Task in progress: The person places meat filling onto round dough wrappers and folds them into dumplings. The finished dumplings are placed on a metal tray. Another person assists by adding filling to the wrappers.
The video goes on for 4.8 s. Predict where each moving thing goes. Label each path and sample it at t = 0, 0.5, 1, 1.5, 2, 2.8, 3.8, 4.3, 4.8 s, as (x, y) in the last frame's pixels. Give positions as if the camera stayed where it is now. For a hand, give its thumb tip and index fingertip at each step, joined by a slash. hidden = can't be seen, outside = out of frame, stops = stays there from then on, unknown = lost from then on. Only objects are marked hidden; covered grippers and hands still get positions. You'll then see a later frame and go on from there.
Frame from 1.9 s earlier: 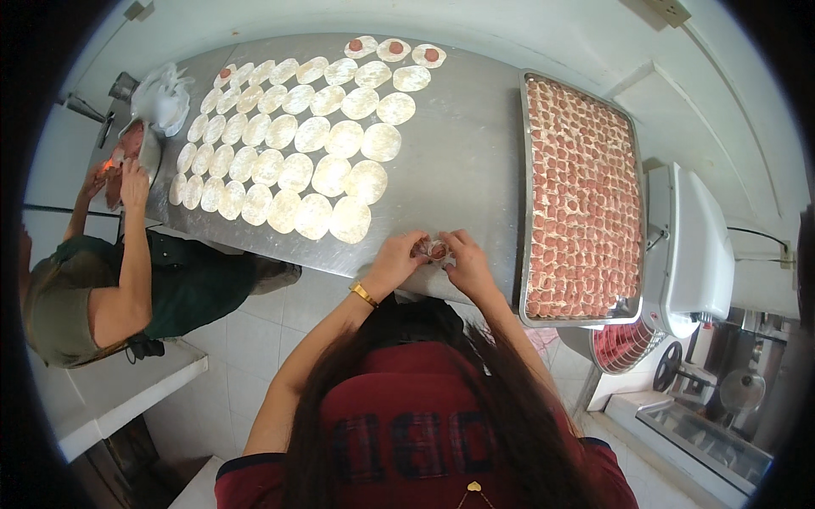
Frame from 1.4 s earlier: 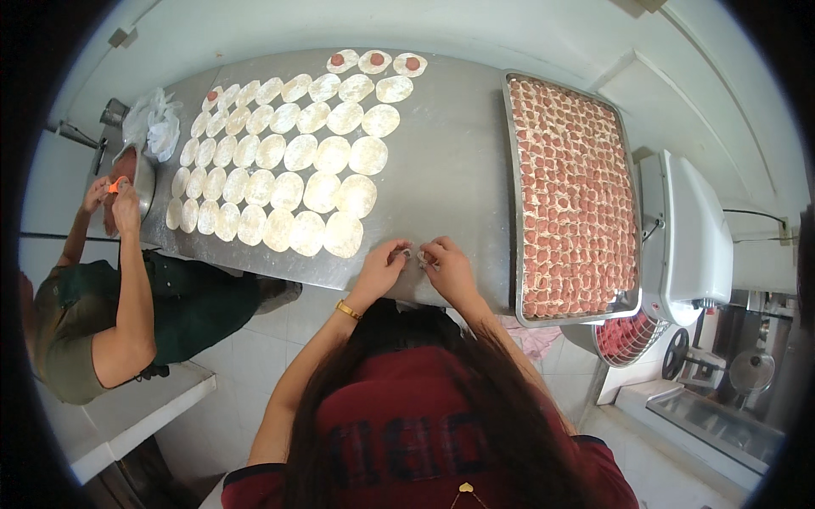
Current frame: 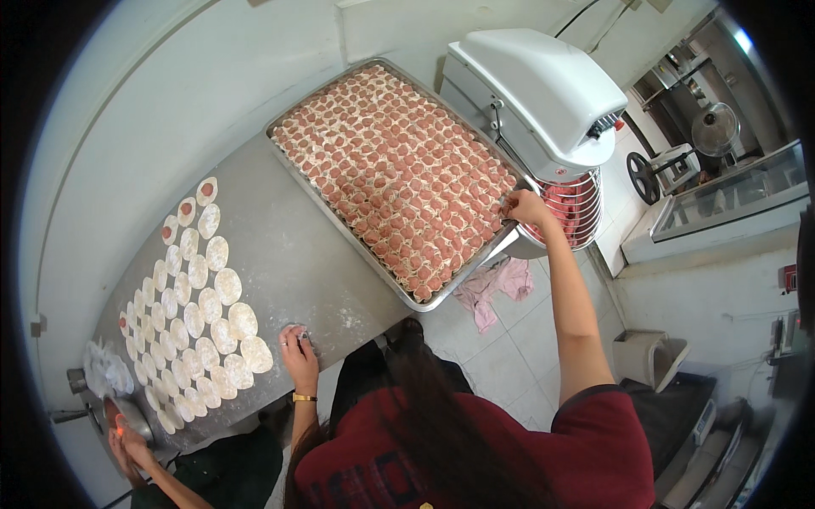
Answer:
left hand: (302, 340)/(301, 330) (300, 339)/(299, 331) (299, 339)/(296, 330) (302, 344)/(300, 336) (305, 351)/(301, 341) (307, 349)/(304, 341) (174, 254)/(173, 254) (167, 235)/(171, 236) (162, 257)/(167, 247)
right hand: (507, 213)/(507, 207) (492, 204)/(499, 200) (498, 207)/(497, 202) (510, 209)/(505, 210) (514, 205)/(501, 201) (516, 200)/(505, 196) (484, 259)/(474, 253) (481, 321)/(471, 310) (523, 219)/(521, 213)

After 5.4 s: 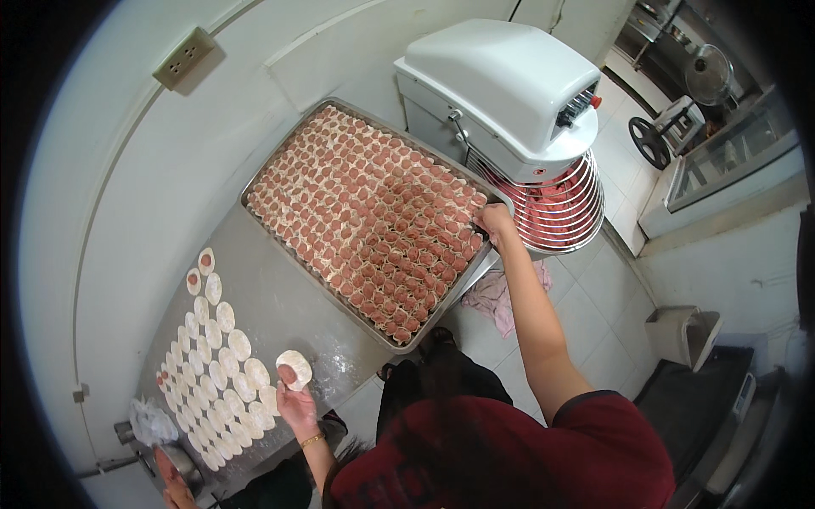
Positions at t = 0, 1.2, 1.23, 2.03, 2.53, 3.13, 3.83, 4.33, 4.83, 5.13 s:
dumpling wrapper with meat filling: (293, 370) (308, 375) (308, 375) (309, 354) (336, 349) (325, 357) (342, 363) (338, 364) stops
left hand: (277, 385)/(281, 373) (294, 385)/(299, 372) (294, 385)/(299, 372) (298, 360)/(301, 344) (332, 362)/(329, 349) (328, 362)/(325, 359) (348, 370)/(336, 357) (347, 366)/(336, 357) (349, 368)/(340, 363) (347, 366)/(338, 364)
right hand: (475, 212)/(475, 214) (487, 206)/(484, 204) (486, 207)/(484, 206) (352, 319)/(344, 313) (351, 337)/(344, 332) (347, 351)/(338, 343) (363, 351)/(349, 342) (357, 356)/(344, 350) (355, 357)/(339, 351) (355, 357)/(337, 353)

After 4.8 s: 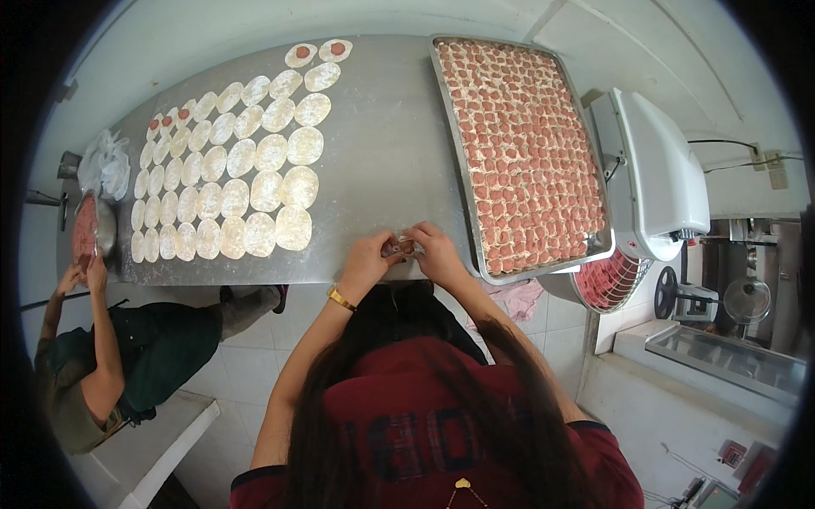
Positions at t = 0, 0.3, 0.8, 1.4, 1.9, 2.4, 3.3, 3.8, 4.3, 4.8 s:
dumpling wrapper with meat filling: (401, 247) (401, 246) (402, 246) (393, 241) (489, 238) (569, 239) (588, 236) (576, 237) stops
left hand: (400, 255)/(393, 245) (404, 253)/(395, 244) (403, 248)/(394, 241) (381, 231)/(395, 231) (414, 224)/(428, 222) (403, 211)/(418, 211) (355, 231)/(362, 231) stops
right hand: (415, 250)/(407, 234) (416, 250)/(406, 234) (416, 249)/(405, 233) (400, 252)/(394, 236) (425, 248)/(423, 227) (565, 246)/(573, 231) (588, 240)/(593, 230) (575, 238)/(579, 234) (575, 231)/(575, 233) (571, 234)/(571, 234)

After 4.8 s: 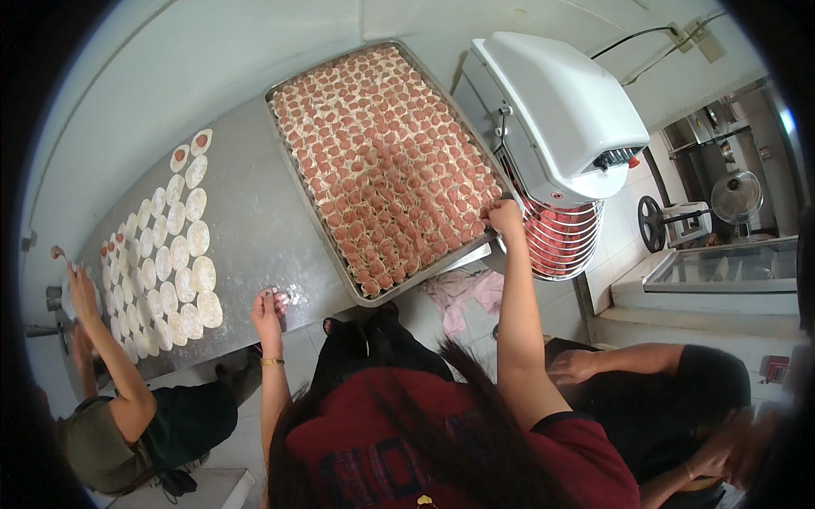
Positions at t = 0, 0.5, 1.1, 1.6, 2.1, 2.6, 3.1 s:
metal tray of dumplings: (383, 167) (383, 167) (383, 162) (355, 170) (360, 175) stops
left hand: (267, 292)/(274, 290) (284, 286)/(292, 284) (306, 252)/(311, 254) (253, 270)/(244, 265) (353, 316)/(350, 307) (403, 301)/(400, 287) (400, 303)/(399, 289)
right hand: (486, 213)/(488, 212) (489, 219)/(490, 217) (472, 236)/(465, 226) (426, 273)/(419, 270) (445, 267)/(431, 262) (445, 271)/(431, 269) (440, 276)/(420, 272)

